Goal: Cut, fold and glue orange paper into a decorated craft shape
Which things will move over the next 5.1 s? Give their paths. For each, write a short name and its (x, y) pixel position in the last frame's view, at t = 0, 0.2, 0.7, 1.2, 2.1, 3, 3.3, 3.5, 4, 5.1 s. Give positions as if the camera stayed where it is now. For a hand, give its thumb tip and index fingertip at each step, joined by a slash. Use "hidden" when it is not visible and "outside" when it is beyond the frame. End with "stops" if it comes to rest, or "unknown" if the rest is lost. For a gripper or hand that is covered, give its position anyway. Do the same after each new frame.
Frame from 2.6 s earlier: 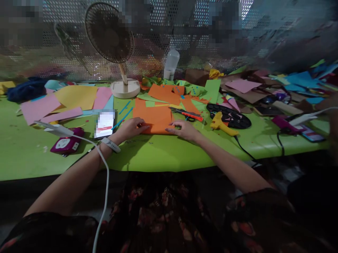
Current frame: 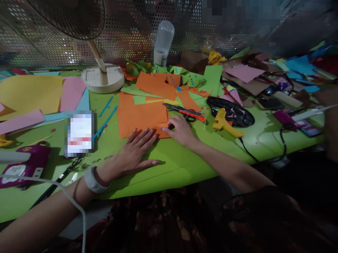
left hand: (157, 162)/(160, 135) (157, 162)/(160, 135) (157, 163)/(159, 135) (158, 164)/(159, 136) (139, 165)/(140, 136) (139, 163)/(140, 135) (144, 141)/(139, 135) (154, 137)/(140, 142) (146, 143)/(131, 146) (152, 136)/(146, 129)
right hand: (162, 128)/(168, 130) (162, 127)/(168, 130) (165, 126)/(166, 124) (159, 157)/(158, 135) (142, 142)/(153, 144) (173, 136)/(183, 138) (158, 139)/(168, 140) (158, 138)/(167, 141) (155, 140)/(167, 141) (182, 111)/(182, 108)

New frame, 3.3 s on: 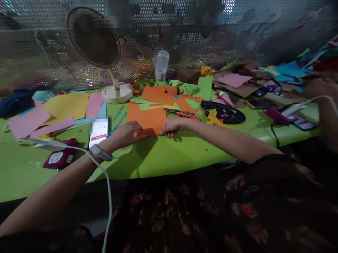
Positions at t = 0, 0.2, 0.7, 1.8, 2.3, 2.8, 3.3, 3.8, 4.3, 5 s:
large orange paper sheet: (149, 122) (149, 120) (150, 122) (151, 121) (150, 122) (140, 123) stops
orange and black utility knife: (183, 115) (183, 115) (183, 115) (180, 111) (183, 125) (178, 128) (176, 128) (175, 131) (171, 132) (175, 132)
left hand: (147, 136)/(143, 133) (155, 133)/(144, 138) (149, 138)/(137, 142) (154, 134)/(149, 129) (153, 134)/(154, 124) (152, 145)/(152, 129) (153, 142)/(149, 127) (153, 142)/(149, 127) (152, 142)/(149, 127) (152, 142)/(145, 125)
right hand: (159, 136)/(167, 136) (159, 136)/(167, 137) (156, 137)/(167, 138) (180, 114)/(180, 111) (186, 128)/(181, 125) (176, 130)/(172, 127) (177, 131)/(170, 128) (175, 134)/(169, 130) (170, 134)/(165, 131) (172, 135)/(168, 131)

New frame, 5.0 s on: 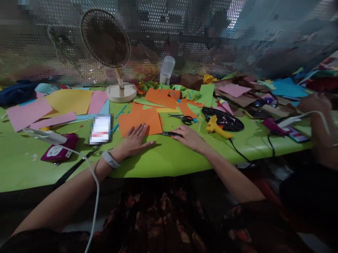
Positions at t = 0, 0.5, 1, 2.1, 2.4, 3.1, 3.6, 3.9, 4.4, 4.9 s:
large orange paper sheet: (140, 122) (141, 122) (141, 122) (141, 123) (141, 123) (147, 119) stops
orange and black utility knife: (176, 134) (168, 135) (167, 135) (164, 137) (162, 137) (168, 132) stops
right hand: (173, 137)/(169, 133) (165, 137)/(161, 134) (167, 139)/(161, 135) (162, 140)/(157, 136) (159, 140)/(155, 137) (167, 134)/(162, 131) (166, 134)/(162, 131) (166, 134)/(162, 131) (166, 135)/(161, 132) (168, 134)/(164, 131)

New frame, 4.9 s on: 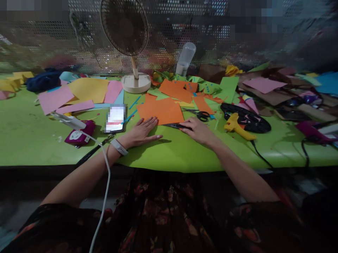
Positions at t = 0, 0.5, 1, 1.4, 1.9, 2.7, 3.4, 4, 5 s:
orange and black utility knife: (182, 126) (178, 127) (175, 127) (174, 127) (174, 134) (210, 130) stops
orange paper strip: hidden hidden hidden hidden hidden (183, 99) (205, 109) stops
left hand: (160, 137)/(159, 120) (161, 138)/(159, 120) (159, 134)/(159, 117) (160, 135)/(159, 118) (159, 133)/(159, 119) (163, 123)/(156, 113) (156, 121)/(158, 113) (153, 111)/(155, 111) (153, 123)/(158, 121)
right hand: (181, 129)/(177, 125) (176, 130)/(172, 127) (174, 130)/(169, 127) (172, 129)/(168, 126) (177, 134)/(173, 133) (189, 104)/(192, 105) (174, 117)/(172, 110) (167, 110)/(164, 104) (180, 125)/(178, 114)

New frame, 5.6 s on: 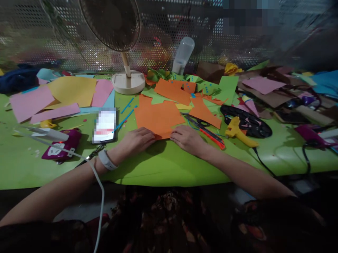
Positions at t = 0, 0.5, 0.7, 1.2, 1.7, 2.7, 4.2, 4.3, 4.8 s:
left hand: (155, 140)/(156, 141) (154, 135)/(153, 139) (151, 136)/(148, 140) (151, 142)/(151, 130) (168, 170)/(168, 135) (167, 166)/(169, 135) (170, 166)/(160, 135) stops
right hand: (171, 138)/(170, 139) (166, 136)/(168, 138) (167, 136)/(169, 138) (168, 135)/(170, 138) (169, 137)/(171, 139) (181, 128)/(179, 125) (163, 153)/(163, 135) (163, 153)/(164, 135) (173, 153)/(175, 134)

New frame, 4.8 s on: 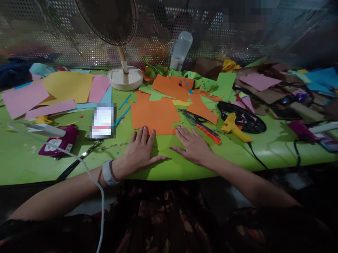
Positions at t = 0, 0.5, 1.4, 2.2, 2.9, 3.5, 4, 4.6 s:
left hand: (167, 159)/(155, 130) (166, 157)/(156, 131) (147, 141)/(138, 128) (164, 136)/(152, 137) (153, 138)/(140, 141) (140, 138)/(128, 143) (141, 136)/(128, 142) (146, 135)/(150, 133)
right hand: (170, 148)/(173, 130) (165, 141)/(164, 125) (177, 136)/(178, 126) (162, 136)/(169, 136) (162, 137)/(170, 136) (172, 134)/(179, 135) (185, 129)/(187, 131) (177, 132)/(170, 132)

